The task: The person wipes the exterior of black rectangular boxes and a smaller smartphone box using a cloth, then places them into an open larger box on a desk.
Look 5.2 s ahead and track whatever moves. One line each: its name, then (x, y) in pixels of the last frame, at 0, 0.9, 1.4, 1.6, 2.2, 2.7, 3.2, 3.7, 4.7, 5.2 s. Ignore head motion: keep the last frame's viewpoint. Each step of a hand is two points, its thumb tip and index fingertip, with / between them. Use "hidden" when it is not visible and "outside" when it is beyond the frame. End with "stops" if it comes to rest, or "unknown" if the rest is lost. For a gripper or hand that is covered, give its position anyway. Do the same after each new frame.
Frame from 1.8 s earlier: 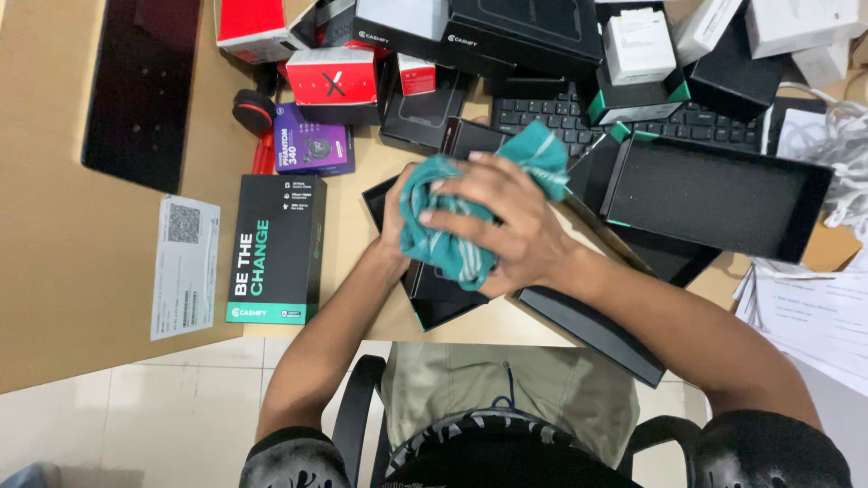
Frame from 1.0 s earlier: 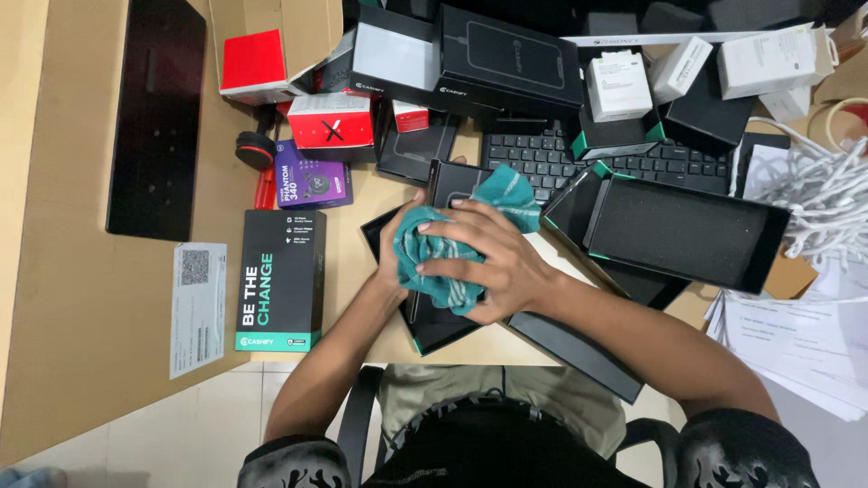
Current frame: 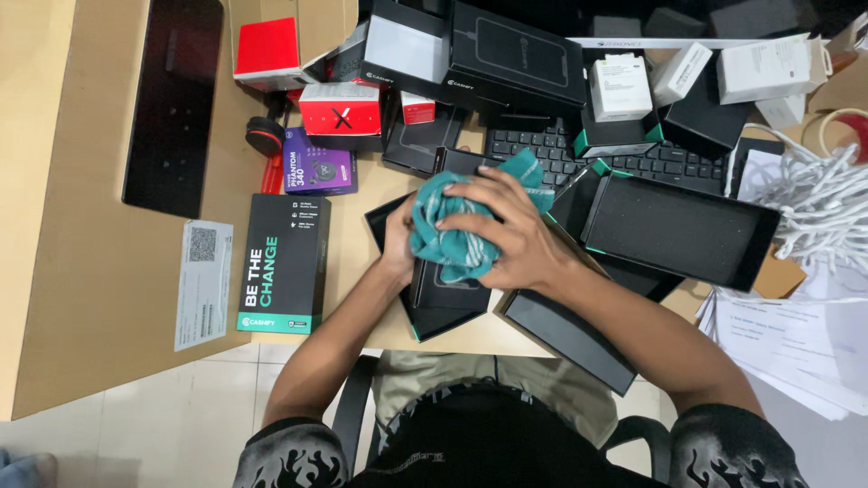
teal striped cloth: (461, 224) (455, 246) (472, 203) (445, 264) (448, 267) (463, 253) (494, 209) (514, 186) (494, 188) (494, 208)
black printed Cashify phone box: (452, 264) (449, 199) (449, 264) (441, 205) (443, 214) (451, 205) (449, 267) (455, 253) (451, 236) (447, 238)
left hand: (418, 193)/(448, 188) (414, 204)/(447, 191) (417, 195)/(450, 193) (409, 186)/(436, 185) (409, 182)/(440, 180) (429, 212)/(466, 204) (445, 231)/(470, 219) (462, 267)/(484, 189) (432, 187)/(446, 171) (416, 187)/(442, 181)
right hand: (455, 272)/(447, 225) (445, 300)/(423, 264) (460, 247)/(455, 208) (455, 327)/(423, 299) (452, 330)/(422, 305) (455, 312)/(439, 285) (482, 240)/(484, 207) (526, 170)/(511, 163) (495, 181)/(507, 152) (495, 201)/(505, 170)

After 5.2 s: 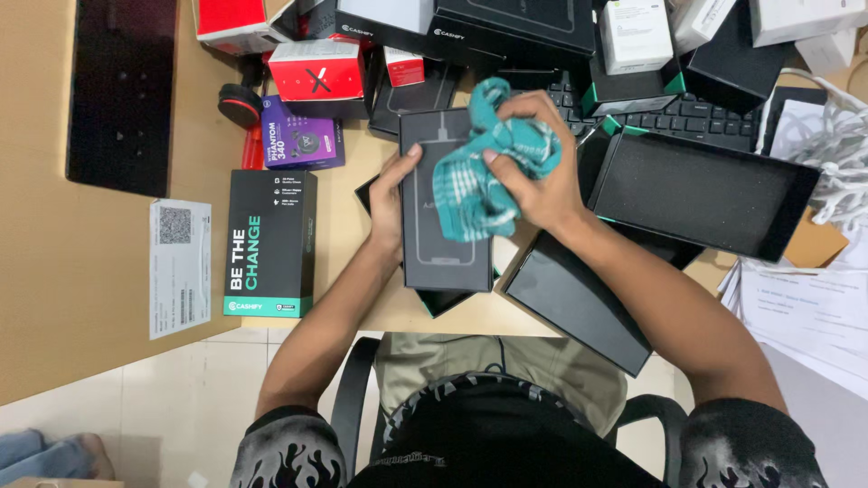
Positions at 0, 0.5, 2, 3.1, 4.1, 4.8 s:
teal striped cloth: (488, 165) (475, 190) (529, 120) (557, 108) (530, 114) (503, 125)
black printed Cashify phone box: (441, 203) (404, 160) (451, 101) (484, 109) (461, 119) (444, 115)
left hand: (405, 148)/(434, 141) (357, 130)/(377, 118) (416, 160)/(415, 135) (450, 181)/(453, 150) (428, 193)/(449, 150) (420, 193)/(451, 151)
right hand: (489, 157)/(499, 121) (472, 194)/(474, 160) (520, 107)/(539, 71) (532, 108)/(555, 63) (487, 149)/(520, 90) (470, 169)/(485, 108)

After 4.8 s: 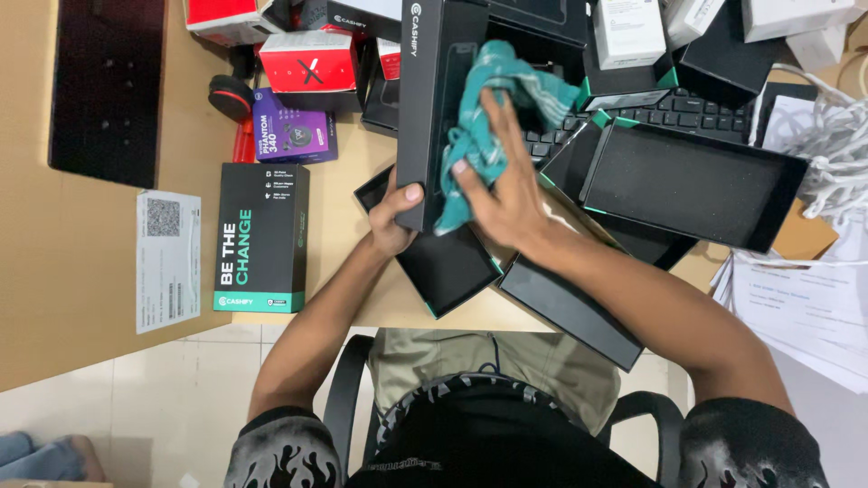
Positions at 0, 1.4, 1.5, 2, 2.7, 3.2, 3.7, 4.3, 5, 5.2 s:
teal striped cloth: (495, 125) (458, 178) (472, 140) (523, 124) (473, 164) (554, 98) (513, 109) (471, 170) (496, 154) (521, 134)
black printed Cashify phone box: (437, 115) (462, 121) (472, 126) (486, 200) (394, 106) (441, 140) (436, 171) (400, 143) (401, 169) (398, 212)
left hand: (414, 193)/(444, 152) (399, 149)/(411, 112) (392, 147)/(413, 113) (480, 222)/(472, 149) (420, 176)/(354, 144) (333, 151)/(396, 118) (429, 185)/(434, 133) (362, 131)/(335, 89) (413, 170)/(315, 116) (396, 207)/(305, 169)
right hand: (463, 168)/(477, 108) (457, 249)/(407, 215) (457, 212)/(423, 162) (493, 159)/(483, 102) (474, 142)/(467, 122) (527, 96)/(540, 70) (497, 122)/(508, 76) (470, 173)/(453, 144) (486, 147)/(478, 124) (522, 113)/(516, 91)

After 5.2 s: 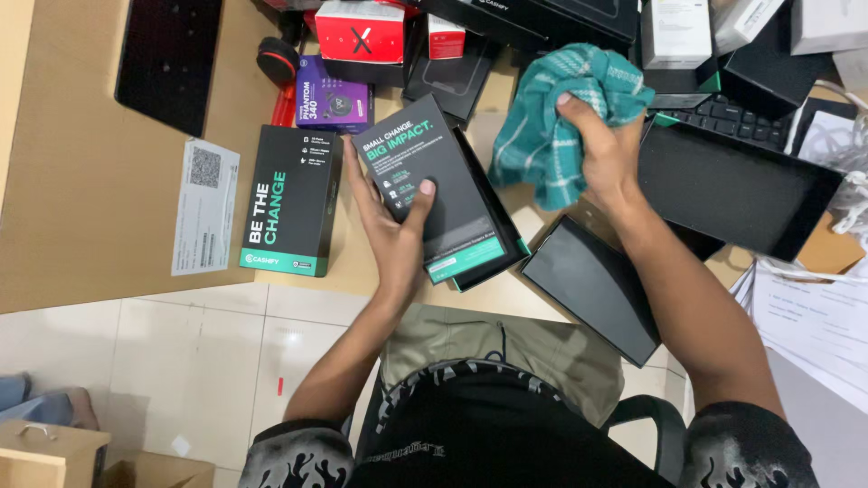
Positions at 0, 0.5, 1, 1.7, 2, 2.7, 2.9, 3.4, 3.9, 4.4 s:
teal striped cloth: (563, 122) (517, 158) (497, 167) (514, 169) (518, 160) (508, 183) (508, 181) (508, 159) (493, 166) (533, 135)
black printed Cashify phone box: (431, 187) (455, 201) (457, 203) (458, 205) (460, 201) (457, 205) (455, 205) (437, 186) hidden hidden
black and green 'Be the Change' box lid: (488, 244) (488, 244) hidden hidden hidden hidden hidden hidden (432, 180) (459, 173)
left hand: (431, 182)/(344, 134) (447, 206)/(388, 162) (444, 212)/(390, 169) (435, 209)/(389, 168) (423, 216)/(379, 179) (441, 222)/(403, 172) (445, 220)/(426, 171) (477, 192)/(450, 150) (427, 213)/(426, 125) (430, 173)/(447, 145)
right hand: (568, 100)/(563, 78) (493, 151)/(504, 108) (474, 176)/(480, 127) (493, 156)/(495, 153) (505, 137)/(497, 136) (478, 188)/(485, 142) (478, 191)/(488, 142) (497, 153)/(502, 112) (483, 150)/(491, 104) (493, 144)/(510, 105)

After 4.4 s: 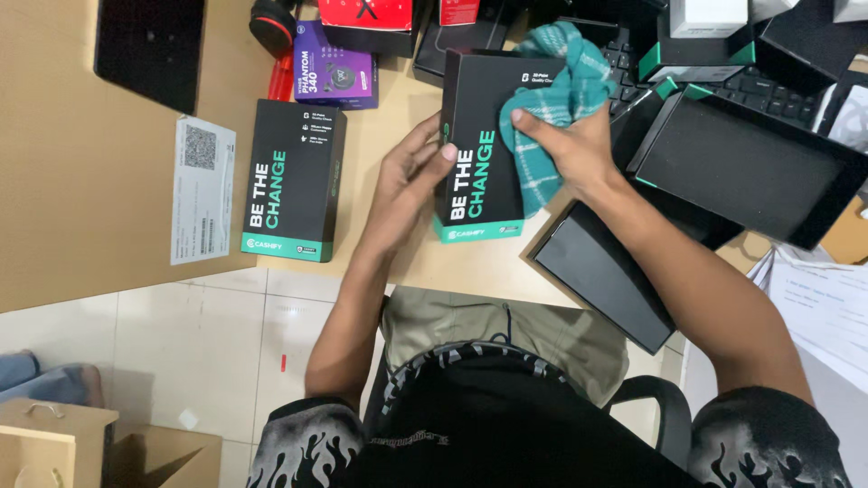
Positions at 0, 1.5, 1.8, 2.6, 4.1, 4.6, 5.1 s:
teal striped cloth: (556, 108) (490, 189) (480, 183) (380, 148) (701, 118) (544, 170) (524, 141)
black and green 'Be the Change' box lid: (491, 149) (401, 118) (413, 161) (287, 160) (256, 175) stops
plain black box with pull tab: (604, 275) (604, 275) (604, 275) (604, 275) (603, 263) (535, 216) (496, 197)
left hand: (447, 149)/(464, 118) (355, 118)/(365, 92) (360, 147)/(326, 94) (319, 213)/(299, 182) (545, 289)/(588, 213) (510, 225)/(511, 110) (479, 116)/(511, 108)
right hand: (514, 118)/(532, 75) (464, 175)/(466, 127) (454, 162)/(454, 144) (354, 164)/(347, 78) (723, 109)/(739, 95) (528, 244)/(514, 171) (509, 186)/(517, 116)

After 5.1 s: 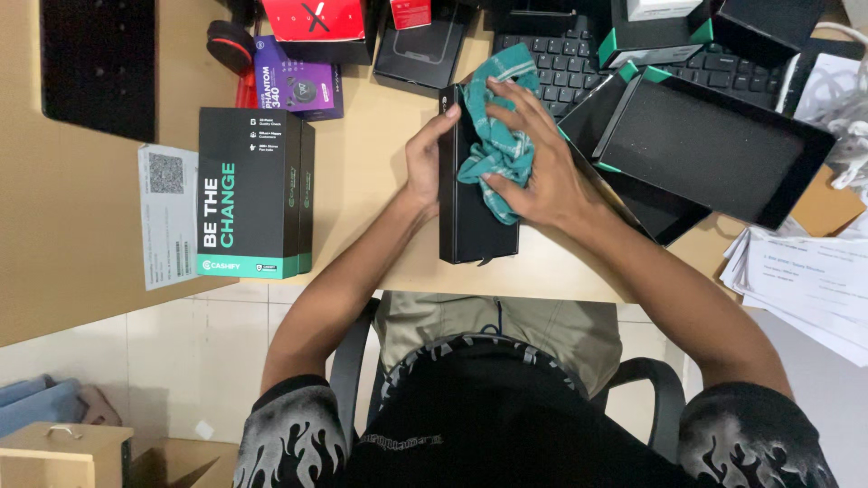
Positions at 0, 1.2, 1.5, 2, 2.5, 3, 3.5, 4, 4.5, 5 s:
teal striped cloth: (495, 133) (505, 100) (497, 117) (474, 141) (476, 159) (466, 158) (473, 143) (478, 128) (486, 108) (464, 126)
plain black box with pull tab: (477, 190) (467, 180) (462, 194) (451, 204) (445, 222) (439, 241) (457, 204) (460, 196) (473, 194) (465, 214)
left hand: (452, 111)/(485, 100) (455, 92)/(489, 93) (458, 90)/(490, 101) (450, 93)/(492, 103) (448, 90)/(493, 97) (446, 101)/(478, 96) (435, 100)/(481, 101) (428, 90)/(462, 77) (445, 93)/(486, 89) (461, 111)/(497, 103)
right hand: (484, 179)/(485, 109) (494, 173)/(489, 113) (484, 208)/(464, 173) (477, 239)/(446, 200) (473, 243)/(450, 216) (469, 243)/(446, 210) (481, 212)/(465, 164) (472, 193)/(463, 135) (479, 186)/(463, 115) (470, 225)/(438, 178)

